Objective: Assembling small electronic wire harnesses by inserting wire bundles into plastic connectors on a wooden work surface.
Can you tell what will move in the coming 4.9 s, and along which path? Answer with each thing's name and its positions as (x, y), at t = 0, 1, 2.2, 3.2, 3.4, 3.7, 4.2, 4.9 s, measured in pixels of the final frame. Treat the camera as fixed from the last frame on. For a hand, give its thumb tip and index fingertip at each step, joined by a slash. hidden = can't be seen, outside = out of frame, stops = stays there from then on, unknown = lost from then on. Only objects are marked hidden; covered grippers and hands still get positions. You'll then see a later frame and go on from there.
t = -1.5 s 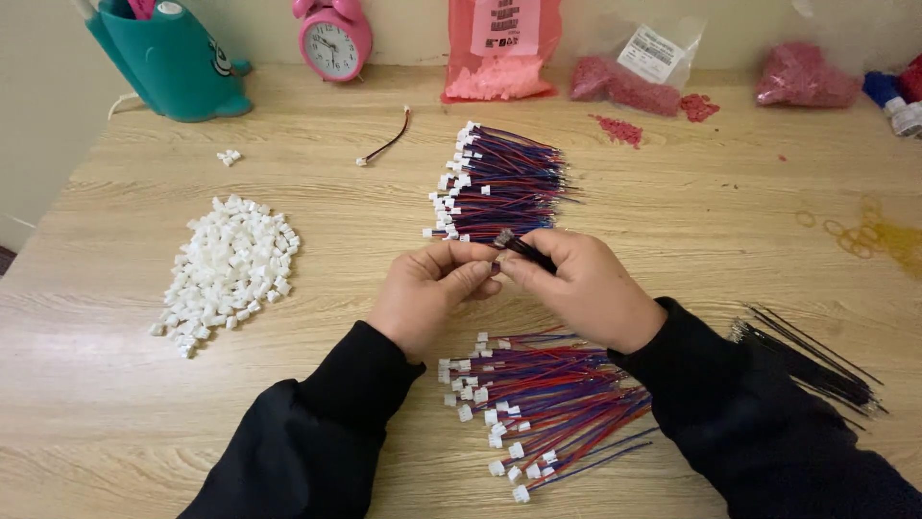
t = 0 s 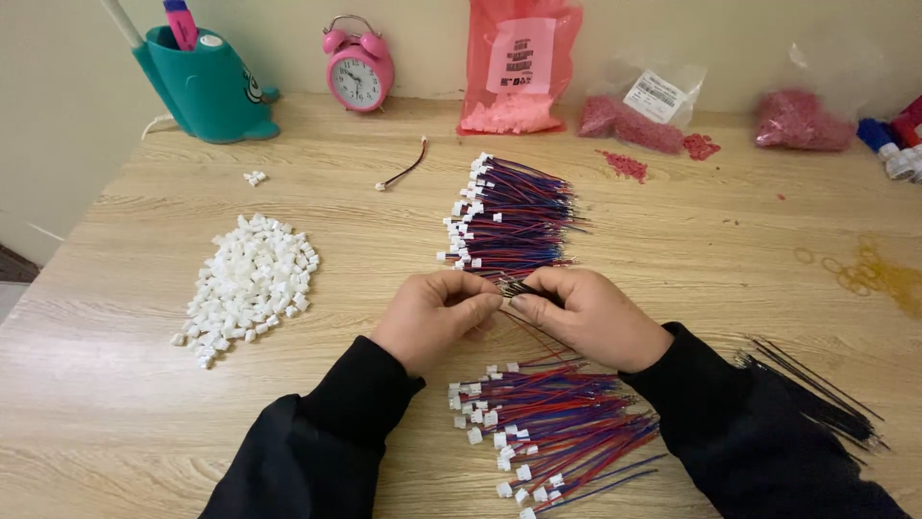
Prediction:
bundle of black wires: (533, 293) (547, 281) (558, 243) (542, 279) (549, 276) (546, 277) (546, 279) (540, 286)
white connector with red and blue wires: (527, 326) (509, 294) (499, 291) hidden hidden hidden hidden hidden
white connector with red and blue wires: hidden hidden (551, 355) (515, 300) (511, 294) stops
left hand: (495, 303)/(496, 294) (493, 291)/(498, 280) (522, 369)/(521, 358) (503, 294)/(503, 289) (489, 282)/(496, 280) (492, 278)/(501, 283) (493, 279)/(501, 282) (500, 283)/(506, 285)
right hand: (518, 295)/(515, 305) (523, 290)/(525, 293) (547, 246)/(540, 271) (522, 285)/(519, 293) (529, 288)/(524, 286) (525, 294)/(523, 287) (526, 291)/(526, 293) (521, 293)/(525, 297)

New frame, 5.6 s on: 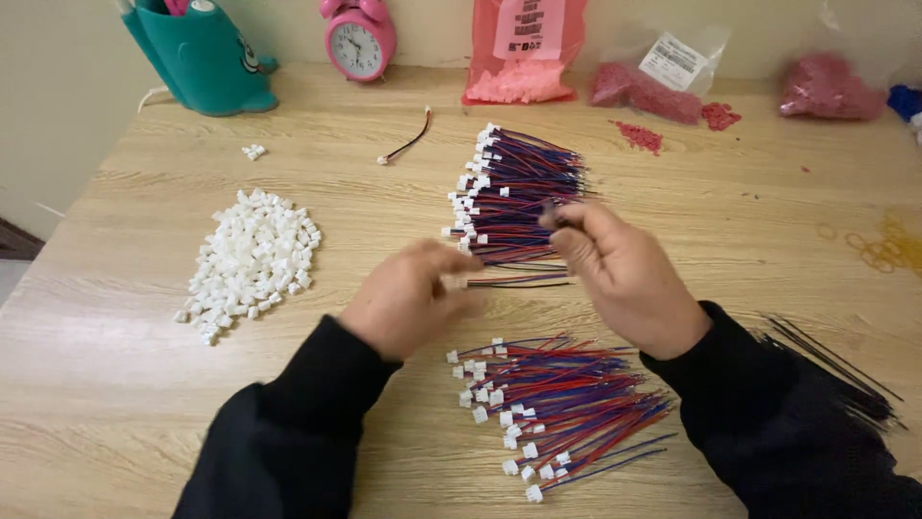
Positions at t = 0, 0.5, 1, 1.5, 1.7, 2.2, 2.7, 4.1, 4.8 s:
bundle of black wires: (559, 222) (496, 268) (532, 243) (547, 247) (544, 249) (545, 248) (540, 254) (608, 202) (579, 265)
white connector with red and blue wires: (510, 283) (490, 278) hidden hidden hidden hidden hidden hidden hidden
white connector with red and blue wires: hidden (506, 360) (511, 262) (513, 264) (506, 261) (506, 260) (506, 265) (522, 271) (522, 283)
left hand: (483, 297)/(480, 265) (464, 367)/(462, 358) (491, 281)/(496, 271) (500, 265)/(503, 255) (487, 262)/(500, 249) (487, 265)/(495, 253) (487, 267)/(496, 257) (476, 266)/(485, 252) (505, 348)/(510, 336)
right hand: (556, 230)/(544, 234) (498, 277)/(500, 288) (533, 249)/(530, 264) (526, 259)/(521, 260) (523, 262)/(519, 259) (523, 262)/(519, 261) (525, 260)/(520, 267) (583, 194)/(570, 213) (567, 259)/(547, 263)

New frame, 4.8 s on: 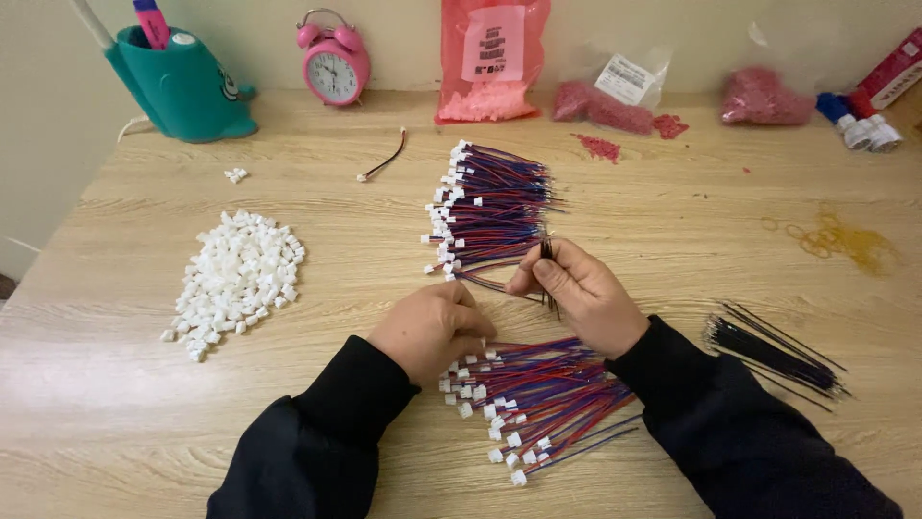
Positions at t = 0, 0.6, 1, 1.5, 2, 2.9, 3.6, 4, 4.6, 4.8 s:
bundle of black wires: (547, 262) (491, 230) (517, 247) (532, 241) (529, 241) (540, 240) (530, 244) (530, 244) (523, 254) (540, 220)
white connector with red and blue wires: (524, 345) (506, 295) (510, 262) (505, 265) (503, 262) (503, 260) (502, 259) (504, 256) (501, 267) (509, 256)
left hand: (486, 346)/(490, 335) (462, 298)/(474, 286) (495, 262)/(492, 249) (487, 262)/(486, 252) (483, 259)/(482, 255) (477, 259)/(486, 247) (481, 263)/(487, 248) (480, 262)/(485, 247) (487, 267)/(491, 251) (475, 257)/(482, 243)
right hand: (536, 257)/(519, 262) (490, 240)/(491, 258) (521, 250)/(521, 267) (507, 253)/(505, 252) (510, 255)/(506, 251) (513, 250)/(511, 249) (513, 250)/(514, 255) (516, 249)/(516, 253) (508, 259)/(508, 263) (528, 223)/(521, 240)

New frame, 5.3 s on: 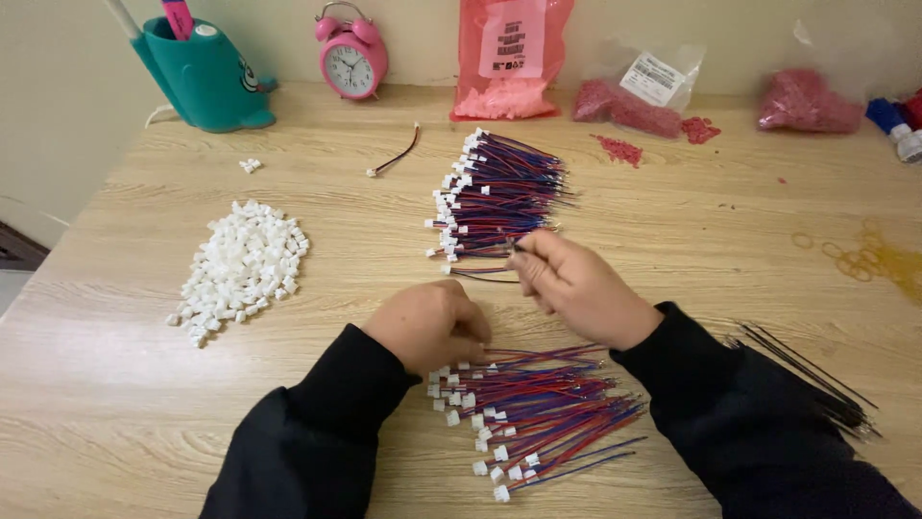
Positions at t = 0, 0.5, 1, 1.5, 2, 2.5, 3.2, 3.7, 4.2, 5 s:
bundle of black wires: (519, 248) (514, 260) (531, 261) (531, 259) (535, 260) (530, 259) (504, 340) (535, 287) (519, 267) (535, 258)
white connector with red and blue wires: (530, 352) (512, 291) (508, 286) (498, 274) (499, 273) (499, 272) (507, 269) (513, 265) hidden hidden
white connector with red and blue wires: hidden hidden hidden hidden hidden hidden hidden (513, 304) (523, 324) (521, 296)
left hand: (485, 357)/(483, 337) (478, 290)/(484, 276) (481, 275)/(482, 264) (479, 272)/(485, 251) (482, 271)/(485, 251) (492, 272)/(493, 254) (473, 273)/(477, 248) (487, 288)/(496, 272) (491, 272)/(496, 264) (485, 263)/(490, 268)
right hand: (520, 256)/(512, 266) (510, 272)/(509, 280) (508, 275)/(506, 273) (509, 274)/(507, 271) (511, 273)/(509, 272) (511, 273)/(511, 271) (506, 358)/(513, 350) (526, 306)/(533, 306) (528, 273)/(526, 288) (522, 270)/(519, 274)

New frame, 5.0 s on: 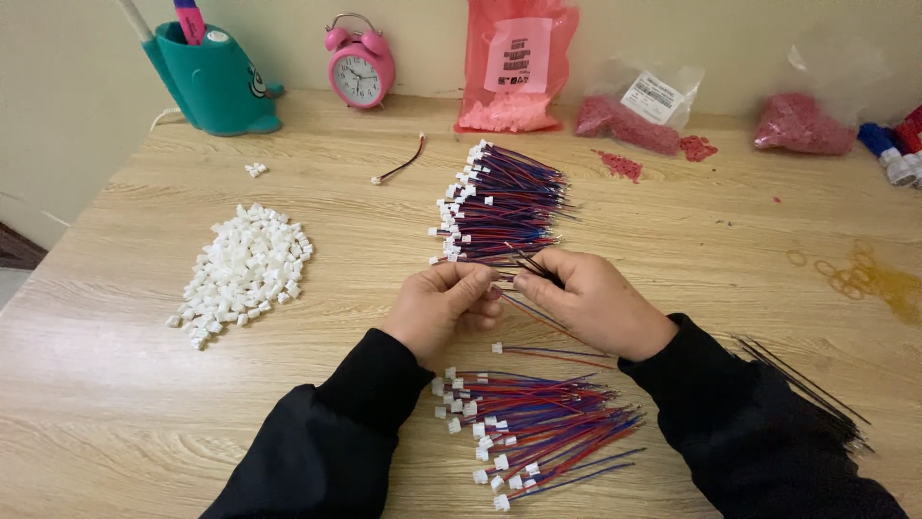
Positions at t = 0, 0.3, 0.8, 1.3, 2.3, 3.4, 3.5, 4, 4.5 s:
bundle of black wires: (539, 270) (533, 271) (532, 273) (524, 277) (560, 258) (536, 273) (542, 273) (533, 273) (534, 272)
white connector with red and blue wires: (524, 307) (516, 299) (511, 290) (504, 287) (507, 282) hidden hidden hidden hidden
white connector with red and blue wires: (549, 353) (549, 353) (549, 353) (549, 353) (552, 353) (530, 324) (533, 322) (505, 284) (506, 282)
left hand: (488, 273)/(493, 278) (489, 271)/(498, 276) (488, 269)/(496, 277) (496, 272)/(499, 277) (510, 364)/(509, 338) (493, 288)/(493, 282) (495, 288)/(494, 282) (487, 282)/(492, 262) (487, 280)/(488, 260)
right hand: (525, 281)/(522, 285) (522, 281)/(515, 290) (520, 283)/(520, 295) (513, 287)/(521, 297) (552, 236)/(536, 238) (512, 282)/(507, 282) (518, 284)/(513, 281) (520, 278)/(519, 288) (520, 281)/(521, 285)

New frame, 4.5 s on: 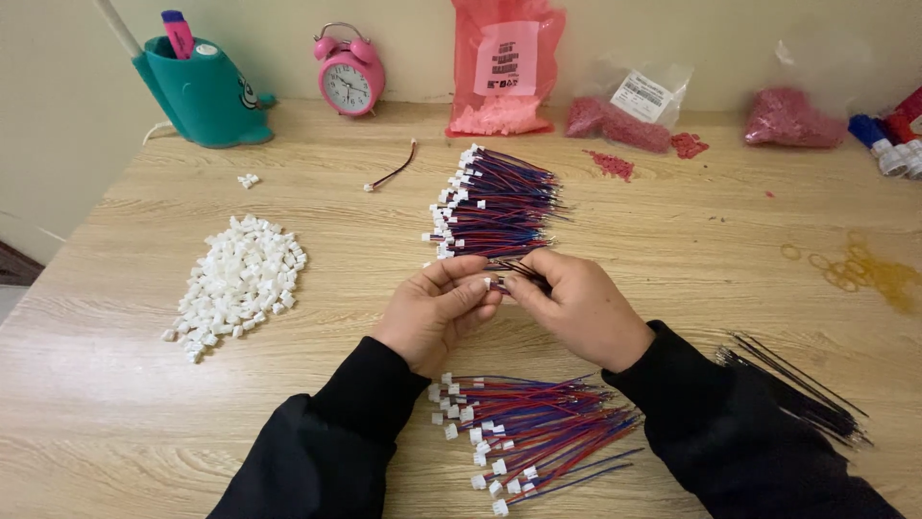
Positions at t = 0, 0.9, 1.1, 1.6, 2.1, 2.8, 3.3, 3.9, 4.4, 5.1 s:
bundle of black wires: (527, 274) (499, 353) (505, 353) (534, 308) (535, 284) (536, 264) (537, 275) (543, 270) (514, 267) (523, 262)
white connector with red and blue wires: hidden hidden (489, 373) (522, 330) (525, 332) (530, 319) (517, 307) (524, 328) (468, 347) (497, 300)
left hand: (481, 283)/(482, 263) (475, 281)/(470, 250) (473, 281)/(479, 259) (489, 318)/(495, 306) (489, 302)/(497, 301) (490, 294)/(493, 287) (485, 296)/(492, 284) (504, 329)/(507, 313) (439, 329)/(441, 314) (451, 295)/(459, 280)
right hand: (514, 284)/(515, 287) (503, 378)/(504, 365) (496, 385)/(511, 372) (524, 327)/(540, 334) (515, 290)/(522, 307) (516, 270)/(513, 285) (516, 287)/(516, 290) (529, 278)/(525, 281) (510, 279)/(507, 285) (520, 273)/(515, 282)

